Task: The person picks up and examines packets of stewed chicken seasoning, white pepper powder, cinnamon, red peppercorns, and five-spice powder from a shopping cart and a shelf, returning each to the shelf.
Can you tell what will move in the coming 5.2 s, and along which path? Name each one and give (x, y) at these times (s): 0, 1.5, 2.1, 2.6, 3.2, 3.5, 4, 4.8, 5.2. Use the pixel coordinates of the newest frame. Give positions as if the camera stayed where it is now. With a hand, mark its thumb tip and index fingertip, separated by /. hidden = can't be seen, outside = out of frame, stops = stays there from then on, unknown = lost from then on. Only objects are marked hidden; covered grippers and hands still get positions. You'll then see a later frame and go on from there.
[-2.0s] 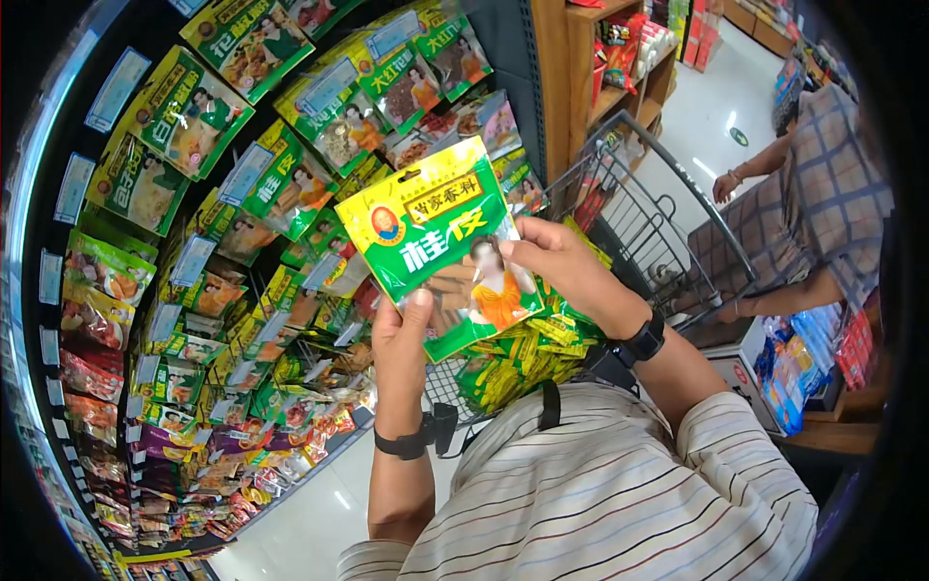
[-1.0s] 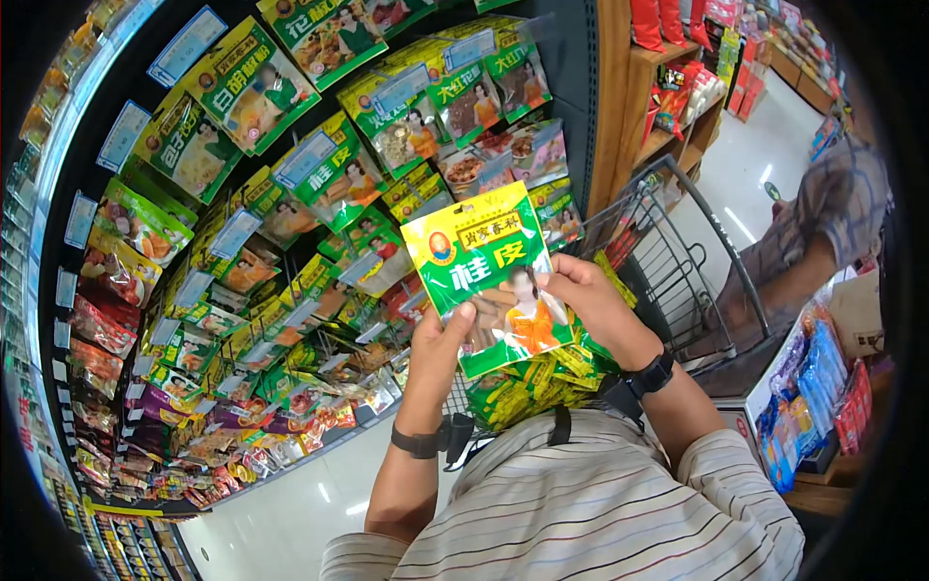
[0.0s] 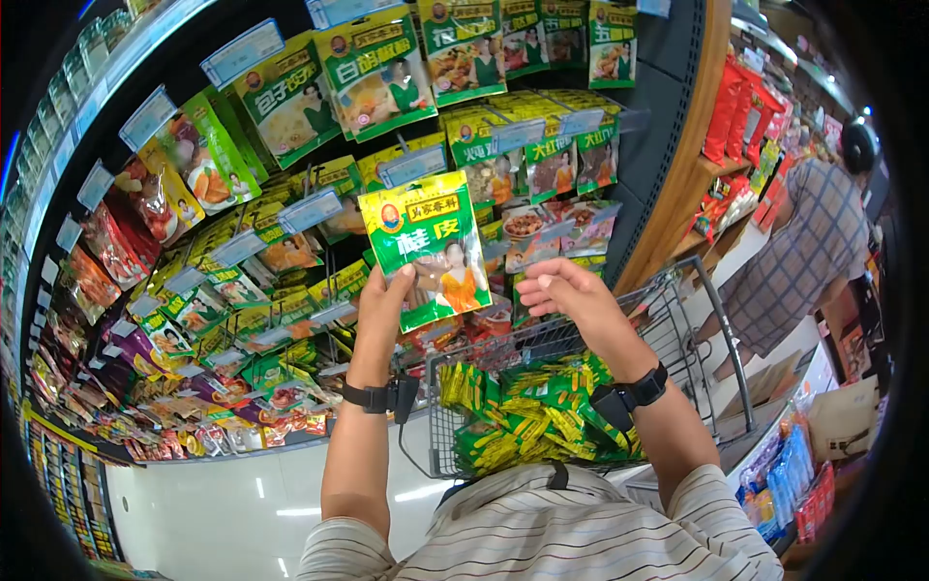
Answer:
green and yellow cinnamon packet: (427, 251) (419, 217) (417, 210) (412, 196) stops
green and yellow red peppercorn packet: hidden hidden hidden hidden (633, 400) (633, 400) (633, 404) (669, 374) (616, 338)
left hand: (411, 267)/(414, 263) (393, 231)/(397, 227) (388, 210)/(382, 209) (380, 271)/(369, 256) (540, 442)/(532, 435) (589, 437)/(581, 430) (620, 427)/(615, 399) (634, 377)/(631, 374) (569, 306)/(567, 295)
right hand: (546, 276)/(530, 271) (451, 162)/(436, 173) (449, 151)/(421, 157) (548, 244)/(504, 256) (683, 394)/(672, 395) (707, 402)/(696, 408) (714, 423)/(705, 425) (696, 383)/(690, 376) (631, 333)/(622, 333)

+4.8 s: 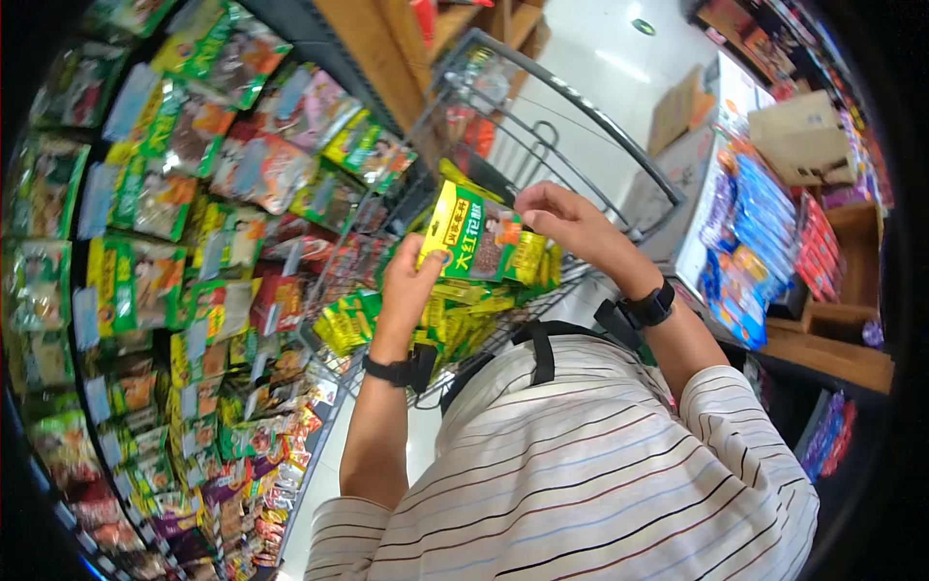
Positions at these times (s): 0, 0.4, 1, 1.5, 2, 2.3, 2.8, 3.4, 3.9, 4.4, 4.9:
green and yellow red peppercorn packet: (472, 235) (269, 342) (196, 380) (203, 349) (231, 310) (238, 287) (225, 250) (188, 207) (208, 184) (215, 191) (195, 210)
left hand: (441, 253)/(438, 249) (218, 335)/(220, 310) (224, 392)/(215, 358) (223, 366)/(224, 344) (268, 335)/(266, 307) (276, 315)/(274, 285) (262, 279)/(259, 255) (217, 236)/(214, 216) (220, 291)/(198, 268) (242, 285)/(220, 261) (242, 234)/(252, 210)
right hand: (531, 216)/(523, 203) (310, 290)/(313, 285) (229, 357)/(230, 344) (256, 335)/(254, 319) (294, 290)/(292, 277) (301, 283)/(293, 265) (315, 247)/(307, 228) (317, 215)/(307, 183) (278, 174)/(249, 180) (288, 182)/(261, 188) (282, 273)/(252, 205)

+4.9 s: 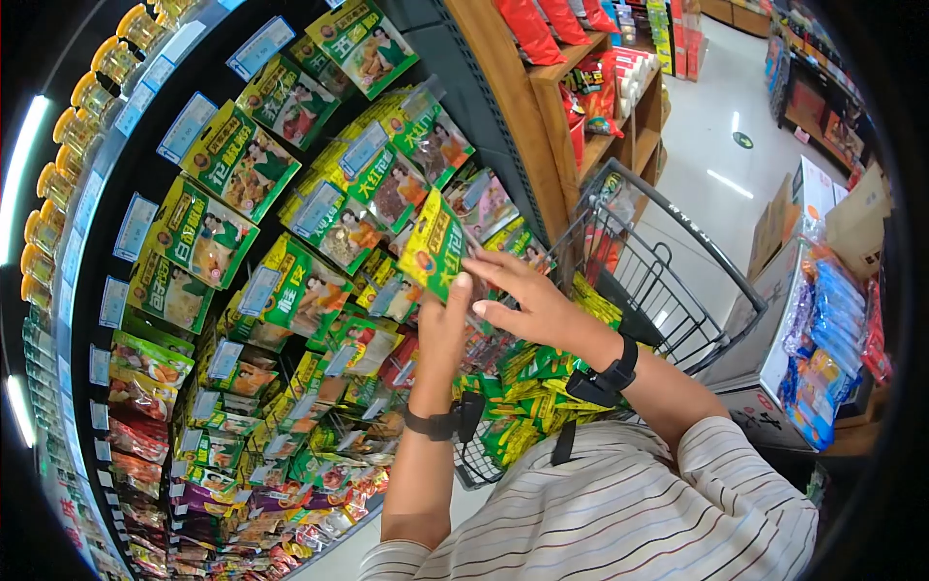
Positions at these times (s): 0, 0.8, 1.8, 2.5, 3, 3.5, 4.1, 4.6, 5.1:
green and yellow red peppercorn packet: (440, 247) (402, 241) (384, 197) (373, 187) (367, 178) (356, 170) (372, 178) stops
left hand: (463, 276)/(461, 265) (387, 238)/(391, 231) (371, 190)/(373, 187) (362, 212)/(352, 209) (356, 216)/(340, 211) (347, 220)/(351, 227) (342, 228)/(346, 228) (396, 291)/(399, 285) (517, 403)/(516, 400)
right hand: (485, 311)/(473, 260) (378, 135)/(378, 143) (380, 117)/(377, 127) (381, 200)/(368, 175) (369, 197)/(350, 165) (355, 186)/(343, 162) (395, 220)/(391, 192) (592, 277)/(585, 270) (645, 328)/(645, 325)

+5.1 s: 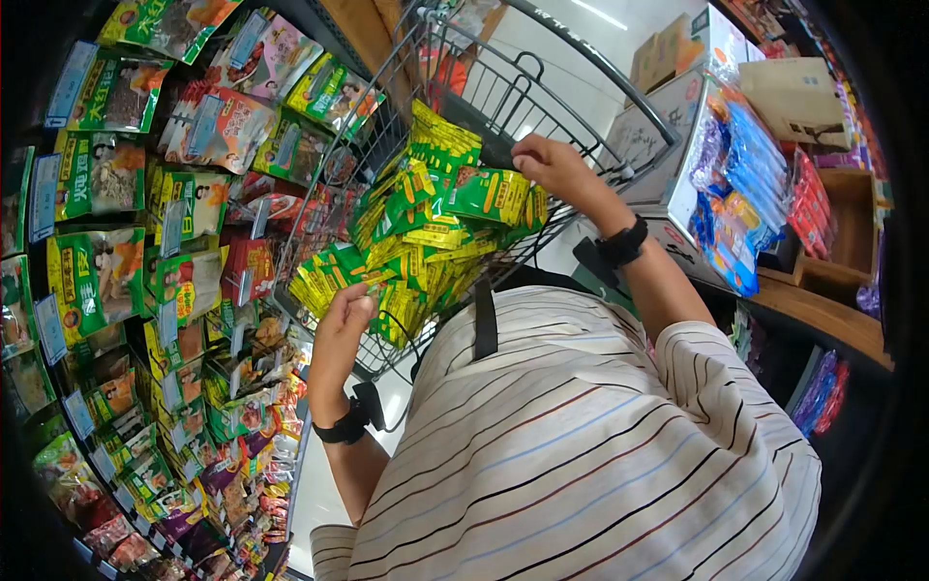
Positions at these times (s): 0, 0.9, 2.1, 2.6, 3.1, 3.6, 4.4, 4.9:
green and yellow red peppercorn packet: (491, 196) (473, 199) (476, 200) (452, 219) (289, 295) (199, 286) (206, 216) (168, 179)
left hand: (365, 300)/(366, 290) (373, 407)/(371, 393) (348, 403)/(345, 391) (302, 323)/(289, 299) (255, 298)/(264, 283) (188, 313)/(207, 304) (89, 172)/(88, 166) (82, 189)/(76, 198)
right hand: (518, 162)/(517, 157) (494, 218)/(489, 186) (494, 213)/(497, 204) (454, 182)/(453, 178) (226, 261)/(229, 235) (216, 272)/(219, 254) (235, 167)/(237, 175) (187, 129)/(184, 133)

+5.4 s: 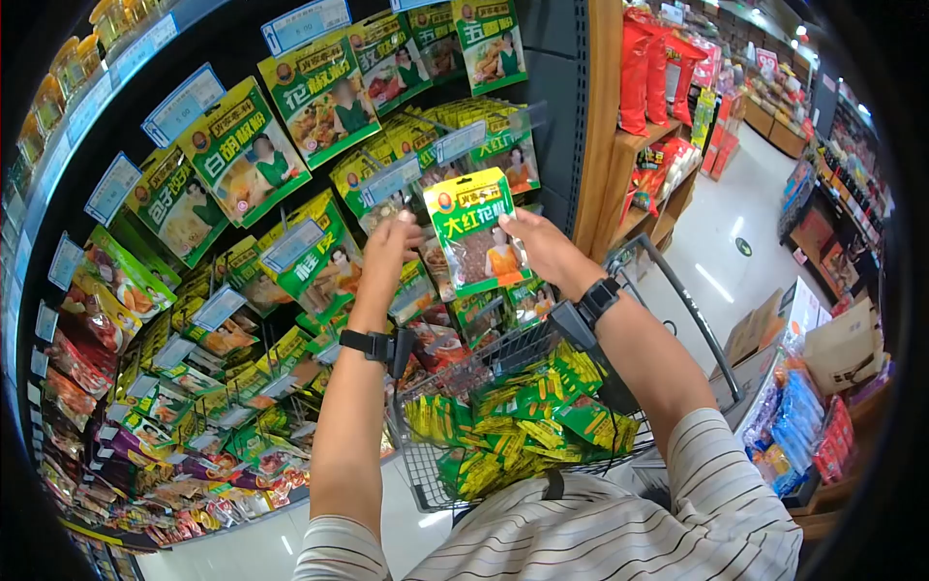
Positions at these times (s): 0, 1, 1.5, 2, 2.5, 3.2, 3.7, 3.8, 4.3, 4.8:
green and yellow red peppercorn packet: (478, 231) (456, 190) (458, 196) (449, 197) (451, 197) (457, 194) (437, 183) (446, 184) (439, 178) (439, 178)
left hand: (405, 214)/(413, 220) (432, 183)/(430, 196) (432, 183)/(429, 202) (430, 186)/(428, 205) (429, 191)/(429, 194) (434, 186)/(438, 199) (413, 171)/(409, 171) (417, 174)/(417, 183) (468, 267)/(458, 263) (475, 431)/(475, 430)
right hand: (502, 216)/(489, 216) (491, 202)/(497, 190) (494, 200)/(490, 174) (476, 162)/(479, 147) (488, 131)/(481, 129) (504, 111)/(487, 113) (516, 141)/(498, 140) (532, 155)/(514, 154) (647, 288)/(623, 286) (637, 369)/(631, 371)

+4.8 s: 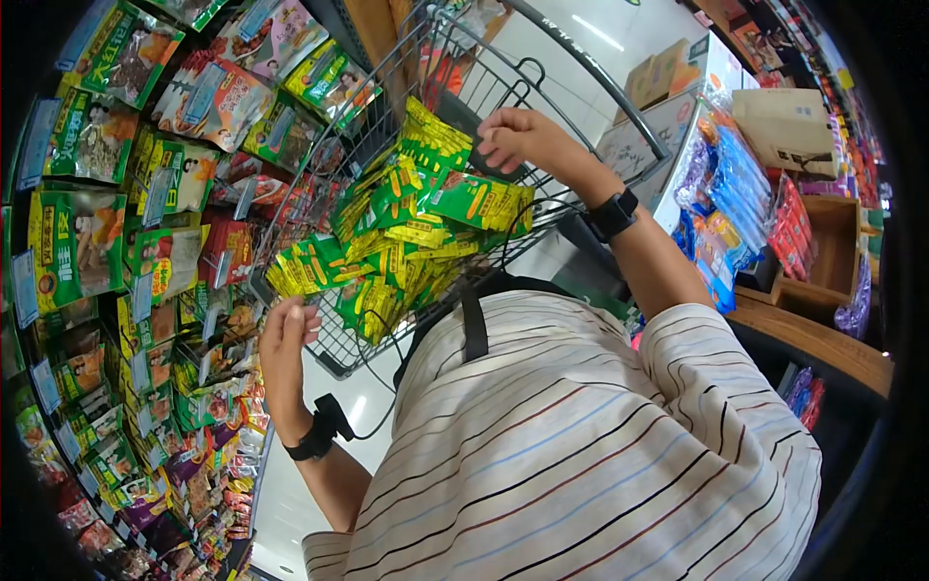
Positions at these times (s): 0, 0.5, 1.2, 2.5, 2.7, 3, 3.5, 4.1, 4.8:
green and yellow red peppercorn packet: (480, 202) (466, 203) (458, 201) (417, 248) (368, 222) (309, 220) (293, 215) (247, 180) (156, 157)
left hand: (293, 308)/(301, 299) (320, 434)/(314, 426) (282, 348)/(289, 336) (349, 260)/(354, 260) (304, 259)/(315, 262) (261, 270)/(274, 267) (266, 271)/(270, 251) (228, 239)/(231, 211) (131, 199)/(143, 176)
right hand: (489, 134)/(483, 137) (453, 196)/(452, 188) (477, 225)/(466, 193) (365, 204)/(370, 208) (346, 139)/(334, 166) (325, 177)/(309, 189) (307, 224)/(298, 221) (263, 188)/(261, 185) unknown

